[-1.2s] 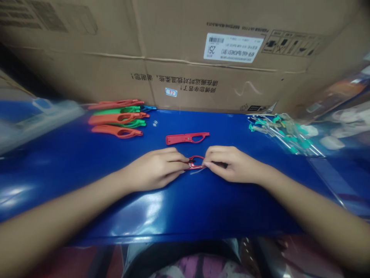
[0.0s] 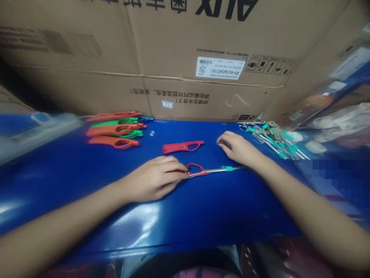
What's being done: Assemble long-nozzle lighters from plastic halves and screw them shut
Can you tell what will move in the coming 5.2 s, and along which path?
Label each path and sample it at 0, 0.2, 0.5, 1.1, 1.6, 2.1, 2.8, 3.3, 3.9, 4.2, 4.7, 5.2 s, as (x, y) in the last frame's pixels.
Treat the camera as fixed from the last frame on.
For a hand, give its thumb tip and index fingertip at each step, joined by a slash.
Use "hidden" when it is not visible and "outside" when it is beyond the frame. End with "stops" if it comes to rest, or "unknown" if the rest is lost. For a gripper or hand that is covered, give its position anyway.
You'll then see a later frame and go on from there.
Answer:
green plastic trigger: hidden hidden (225, 147) (209, 150) (196, 170) (193, 172) (191, 173) (192, 173) stops
left hand: (179, 181)/(192, 178) (178, 180)/(191, 178) (177, 178)/(190, 175) (181, 177)/(187, 166) (184, 179)/(189, 171) (184, 180)/(189, 172) (183, 180)/(188, 173) (184, 181)/(193, 171) (184, 180)/(192, 166) (184, 180)/(192, 171) (183, 180)/(193, 175) (183, 181)/(192, 175)
right hand: (221, 144)/(217, 145) (233, 143)/(232, 143) (222, 141)/(223, 142) (213, 153)/(216, 153) (203, 173)/(205, 174) (202, 173)/(201, 173) (200, 175)/(202, 178) (201, 177)/(202, 178) (200, 177)/(196, 175) (199, 177)/(196, 175) (201, 183)/(199, 176) (201, 180)/(201, 176)

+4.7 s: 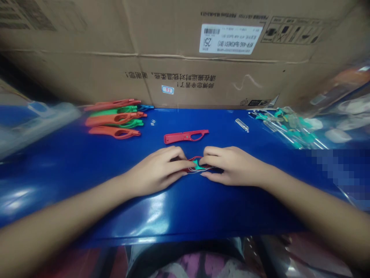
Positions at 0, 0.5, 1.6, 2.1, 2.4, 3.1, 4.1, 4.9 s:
clear lighter fuel tank: (242, 125) (242, 125) (242, 125) (242, 125) (242, 125) (242, 125) (199, 146) (174, 152)
left hand: (185, 171)/(196, 166) (185, 172)/(195, 166) (181, 174)/(199, 170) (181, 175)/(199, 171) (181, 175)/(200, 171) (182, 174)/(198, 170) (182, 163)/(189, 150) (181, 153)/(181, 153)
right hand: (205, 174)/(202, 168) (205, 171)/(204, 167) (204, 168)/(204, 167) (203, 170)/(203, 168) (206, 166)/(203, 167) (211, 178)/(208, 178) (208, 152)/(209, 150) (200, 175)/(197, 172)

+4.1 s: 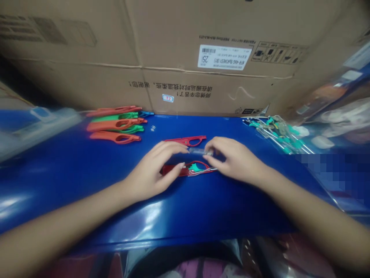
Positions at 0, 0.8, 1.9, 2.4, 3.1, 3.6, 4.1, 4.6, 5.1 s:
clear lighter fuel tank: (198, 151) (176, 157) (180, 166) (183, 168) (186, 169) (186, 170) (181, 167) stops
left hand: (183, 167)/(189, 155) (181, 158)/(181, 158) (186, 172)/(187, 163) (186, 171)/(191, 171) (186, 169)/(190, 175) (187, 169)/(182, 180) (188, 170)/(189, 170) stops
right hand: (206, 157)/(207, 155) (198, 178)/(196, 176) (197, 176)/(199, 174) (197, 170)/(198, 171) (196, 170)/(199, 172) stops

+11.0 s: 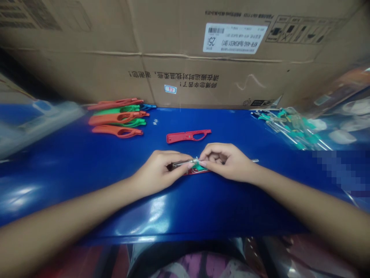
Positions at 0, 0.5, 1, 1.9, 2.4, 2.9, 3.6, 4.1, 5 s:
clear lighter fuel tank: (184, 163) (185, 164) (184, 162) (186, 165) (178, 169) (180, 170) (180, 176) (180, 176) (182, 169)
left hand: (193, 165)/(197, 164) (193, 167)/(198, 166) (192, 166)/(194, 163) (193, 170)/(198, 168) (184, 173)/(193, 171) (182, 170)/(186, 171) (181, 178)/(187, 177) (179, 179)/(185, 177) (184, 171)/(187, 170)

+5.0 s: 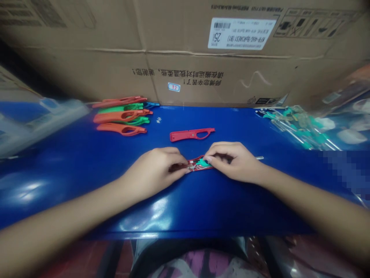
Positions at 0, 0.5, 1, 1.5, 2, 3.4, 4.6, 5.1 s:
red lighter half with metal nozzle: (197, 164) (201, 159) (201, 159) stops
green plastic trigger: (202, 163) (206, 155) (207, 157) (207, 156) (207, 155) (203, 157) (203, 158) (205, 156)
clear lighter fuel tank: (186, 168) (191, 162) (190, 162) (190, 161) (191, 161) hidden hidden (193, 159)
left hand: (188, 169)/(190, 168) (188, 164)/(191, 163) (188, 164)/(190, 162) (189, 164)/(191, 162) (188, 163)/(191, 162) (191, 170)/(207, 163) (185, 165)/(206, 164) (186, 157)/(199, 150)
right hand: (207, 159)/(206, 163) (210, 166)/(201, 161) (212, 171)/(198, 161) (213, 169)/(198, 161) (213, 170)/(198, 159) (213, 161)/(208, 161) (213, 162)/(208, 164) (214, 159)/(210, 160)

